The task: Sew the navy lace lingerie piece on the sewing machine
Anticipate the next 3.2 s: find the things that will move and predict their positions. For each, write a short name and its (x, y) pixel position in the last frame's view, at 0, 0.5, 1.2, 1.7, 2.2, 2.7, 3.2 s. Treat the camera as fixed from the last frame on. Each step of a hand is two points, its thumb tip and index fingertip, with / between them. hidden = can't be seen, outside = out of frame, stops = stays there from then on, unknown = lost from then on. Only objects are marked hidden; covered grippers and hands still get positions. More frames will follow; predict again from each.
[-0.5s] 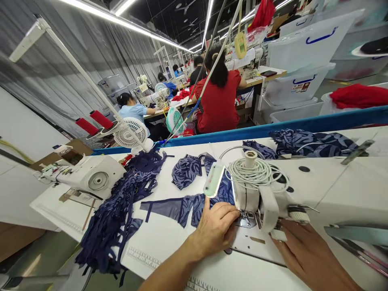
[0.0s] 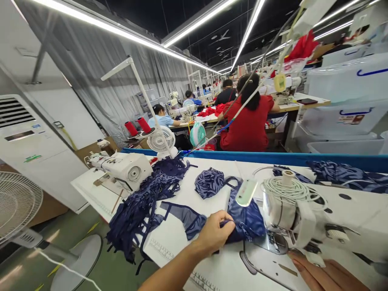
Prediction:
navy lace lingerie piece: (233, 220) (234, 237) (215, 254) (202, 249) (200, 247) (204, 246) (212, 249)
left hand: (233, 224)/(235, 227) (236, 251)/(235, 250) (215, 250)/(212, 264) (187, 239)/(192, 247) (177, 237)/(181, 243) (181, 232)/(185, 243) (220, 253)/(220, 245)

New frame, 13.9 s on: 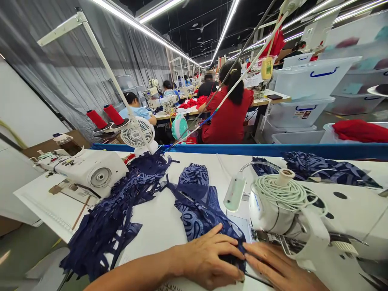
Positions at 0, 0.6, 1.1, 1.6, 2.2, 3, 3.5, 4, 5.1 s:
navy lace lingerie piece: (207, 218) (212, 209) (213, 210) (211, 210) (209, 213) (210, 218) (210, 220) (211, 222) (211, 210)
left hand: (234, 282)/(238, 279) (253, 258)/(255, 250) (249, 258)/(259, 249) (247, 256)/(259, 252) (251, 229)/(249, 228) (257, 231)/(252, 243) unknown
right hand: (276, 275)/(246, 258) (299, 264)/(274, 263) (303, 272)/(281, 270) (297, 271)/(276, 261) (296, 272)/(277, 265) (292, 272)/(280, 270) (268, 257)/(270, 257) (274, 263)/(275, 263) unknown

